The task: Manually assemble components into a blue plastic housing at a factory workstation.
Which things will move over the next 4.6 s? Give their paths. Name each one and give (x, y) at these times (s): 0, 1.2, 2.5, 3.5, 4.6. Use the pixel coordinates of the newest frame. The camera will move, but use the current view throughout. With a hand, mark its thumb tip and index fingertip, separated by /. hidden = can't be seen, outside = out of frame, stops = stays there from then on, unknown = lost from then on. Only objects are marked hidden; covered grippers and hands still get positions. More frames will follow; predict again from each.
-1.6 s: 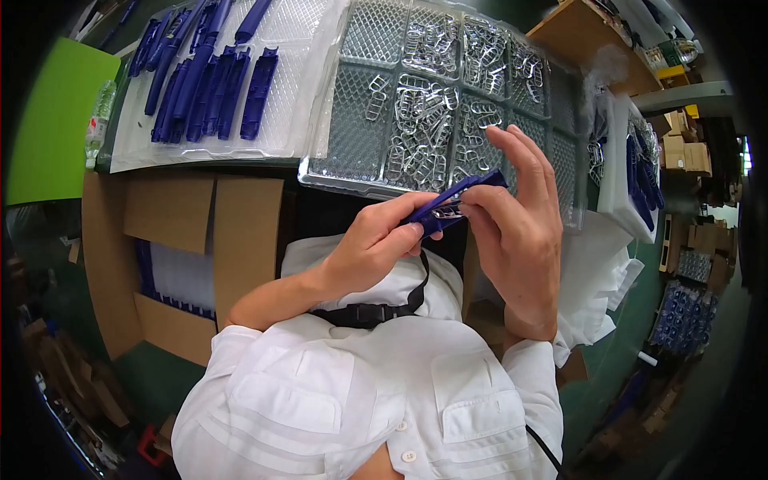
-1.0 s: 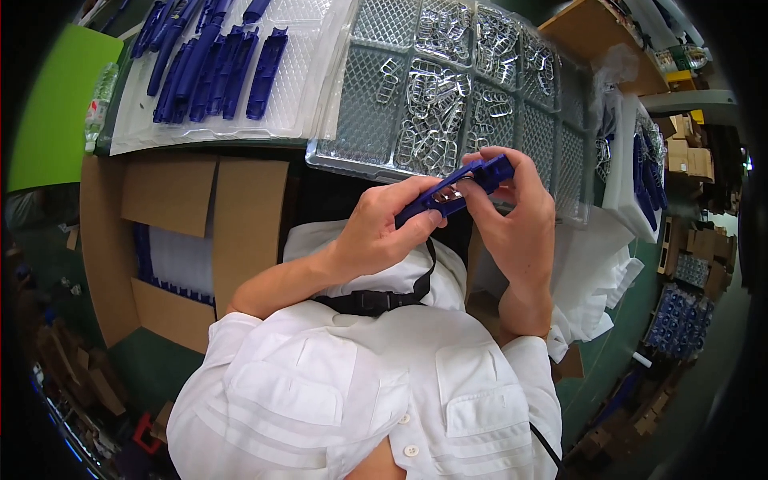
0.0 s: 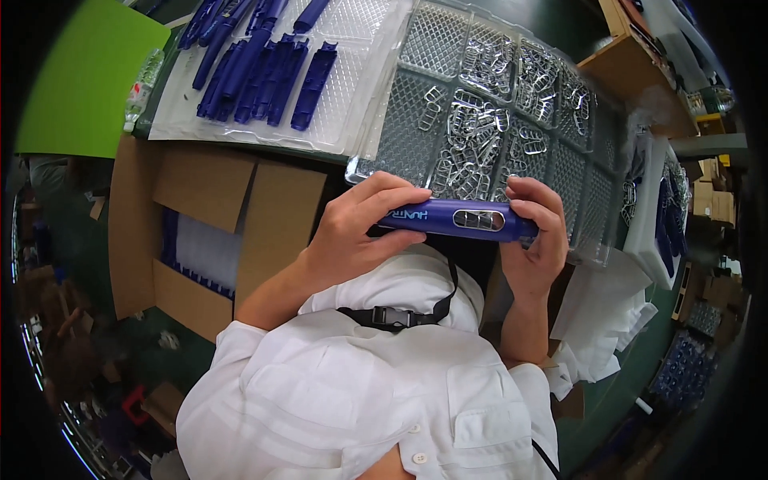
blue plastic housing: (456, 220) outside outside hidden hidden
blue plastic housing: hidden hidden hidden (374, 217) (483, 236)
chrome oval button frame: hidden hidden hidden (516, 225) (476, 238)
left hand: (418, 237)/(429, 194) (209, 69)/(196, 43) (206, 173)/(193, 160) (345, 210)/(381, 200) (446, 254)/(472, 230)
right hand: (499, 214)/(515, 201) (563, 129)/(564, 120) (590, 113)/(590, 102) (540, 222)/(548, 204) (517, 219)/(537, 204)

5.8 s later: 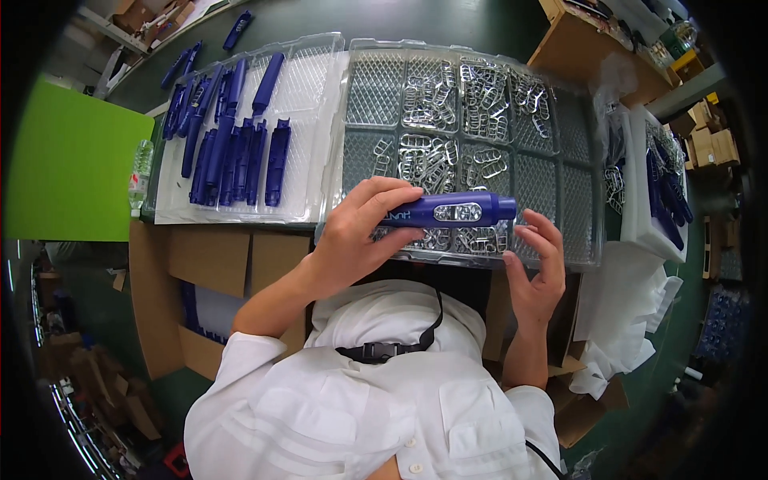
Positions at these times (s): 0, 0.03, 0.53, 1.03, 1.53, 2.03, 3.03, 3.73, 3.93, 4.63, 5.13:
blue plastic housing: (446, 211) (444, 205) (468, 240) (478, 251) (431, 214) (453, 240) (414, 222) (439, 230) (452, 244) (467, 240) (473, 240)
chrome oval button frame: (457, 212) (458, 205) (490, 239) (490, 261) hidden hidden hidden hidden hidden hidden hidden
chrome oval button frame: hidden hidden hidden hidden hidden hidden hidden (517, 223) (470, 247) (448, 252) (455, 258)
left hand: (416, 235)/(422, 191) (417, 231)/(422, 187) (453, 257)/(457, 218) (469, 272)/(468, 263) (452, 233)/(459, 241) (474, 227)/(480, 247) (388, 187)/(436, 190) (395, 211)/(434, 208) (420, 234)/(453, 230) (424, 279)/(448, 252) (445, 262)/(449, 272)
right hand: (504, 252)/(522, 229) (506, 252)/(523, 229) (498, 253)/(505, 214) (483, 263)/(498, 231) (466, 245)/(469, 213) (492, 255)/(493, 241) (545, 127)/(547, 123) (527, 217)/(523, 195) (492, 249)/(488, 238) (462, 243)/(471, 223) (458, 252)/(469, 230)

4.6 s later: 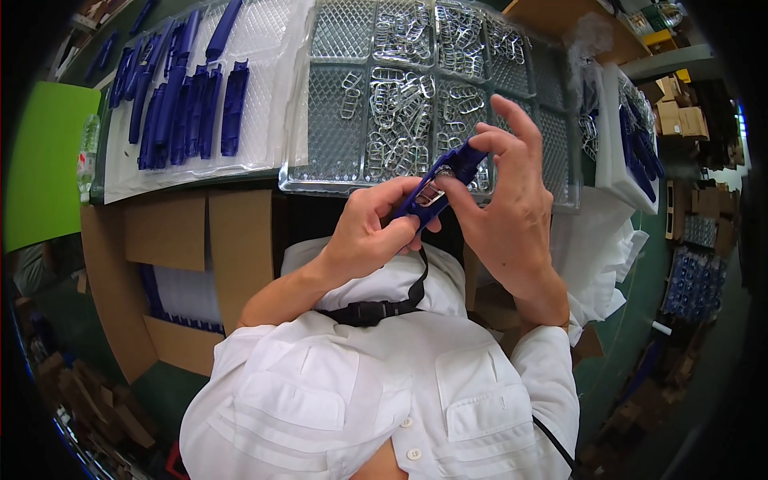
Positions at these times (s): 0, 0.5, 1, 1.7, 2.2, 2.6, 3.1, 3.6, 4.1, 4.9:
blue plastic housing: (437, 187) (442, 188) (455, 208) (419, 195) outside outside outside outside hidden hidden
chrome oval button frame: (431, 192) (438, 199) (467, 194) (450, 185) outside hidden hidden hidden hidden hidden
left hand: (411, 221)/(434, 190) (432, 201)/(435, 213) (416, 233)/(425, 193) (399, 209)/(405, 156) outside (87, 219)/(77, 210) (145, 260)/(133, 245) (142, 226)/(134, 211) (153, 227)/(140, 219) (189, 285)/(194, 264)
right hand: (455, 176)/(466, 152) (446, 188)/(458, 164) (485, 198)/(508, 174) (494, 177)/(513, 155) (514, 191)/(520, 180) (508, 170)/(508, 152) (473, 51)/(465, 41) (468, 42)/(462, 24) (468, 41)/(464, 25) (495, 38)/(488, 33)

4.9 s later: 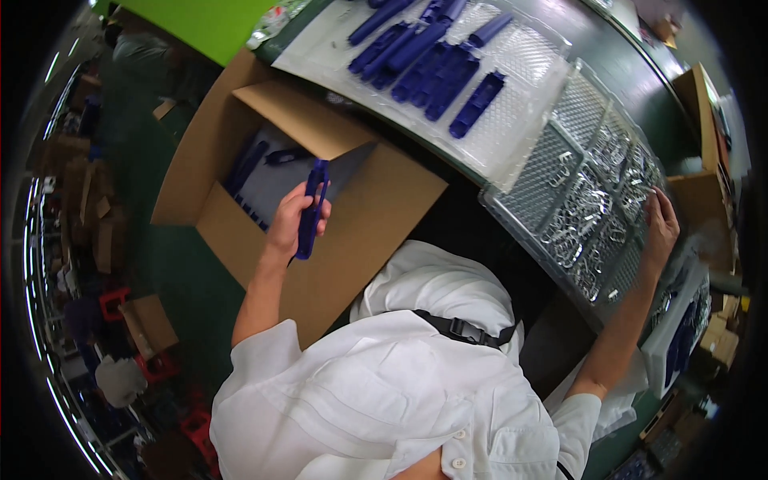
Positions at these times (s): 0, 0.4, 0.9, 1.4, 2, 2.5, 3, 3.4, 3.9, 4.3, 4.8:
blue plastic housing: (312, 210) (511, 256) (579, 280) (575, 273) (579, 273) (578, 275) (574, 280) (573, 283) (574, 274) (569, 277) (569, 280)
chrome oval button frame: (649, 191) (614, 275) (600, 301) (592, 305) (590, 283) (574, 279) (564, 285) (565, 286) (577, 274) (572, 279) (566, 286)
left hand: (311, 196)/(328, 184) (510, 267)/(527, 236) (577, 296)/(589, 271) (560, 287)/(584, 262) (559, 288)/(582, 271) (551, 288)/(575, 275) (553, 290)/(567, 282) (558, 291)/(560, 287) (561, 288)/(563, 277) (559, 294)/(565, 281) (555, 295)/(561, 281)
right hand: (655, 198)/(653, 190) (628, 275)/(630, 265) (607, 304)/(618, 300) (592, 304)/(605, 281) (598, 289)/(610, 284) (587, 278)/(593, 276) (584, 277)/(606, 269) (579, 281)/(605, 270) (577, 283)/(597, 282) (578, 285)/(595, 276) (575, 289)/(590, 286)

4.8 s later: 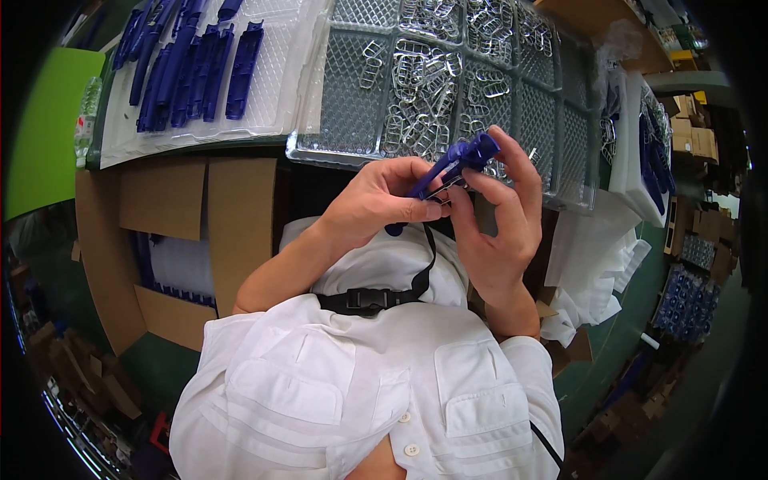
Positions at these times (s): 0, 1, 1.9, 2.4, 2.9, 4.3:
left hand: (435, 207)/(436, 186) (438, 211)/(449, 181) (434, 192)/(439, 194) (435, 184)/(438, 189) (426, 190)/(428, 182) (437, 189)/(438, 178)
right hand: (456, 186)/(469, 175) (469, 173)/(473, 167) (457, 174)/(482, 148) (455, 169)/(480, 148) (461, 164)/(482, 140) (463, 182)/(476, 161)

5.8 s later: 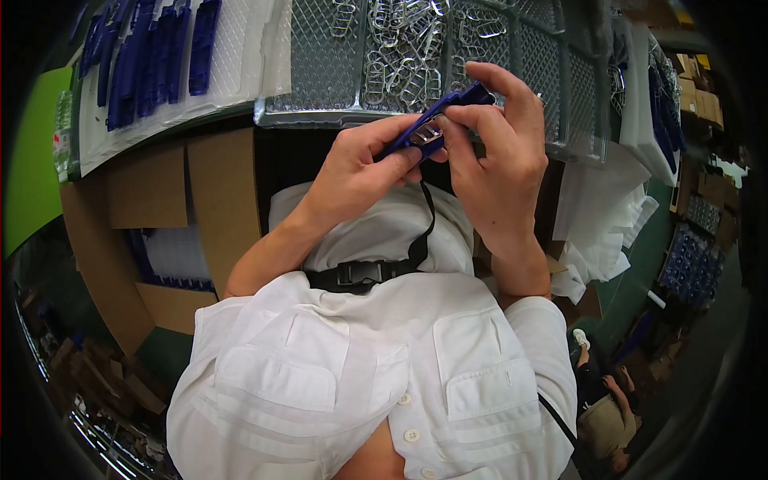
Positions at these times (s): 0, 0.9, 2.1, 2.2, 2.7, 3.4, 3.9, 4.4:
blue plastic housing: (433, 125) (445, 123) outside outside outside outside outside hidden
chrome oval button frame: (426, 133) (431, 130) outside hidden hidden hidden hidden hidden
blue plastic housing: hidden hidden hidden hidden hidden (165, 225) (184, 227) (178, 259)
left hand: (414, 153)/(436, 124) (422, 134)/(420, 149) outside unknown
right hand: (449, 122)/(457, 119) (440, 114)/(459, 95) (523, 114)/(541, 85) (509, 100)/(517, 71) outside outside outside outside

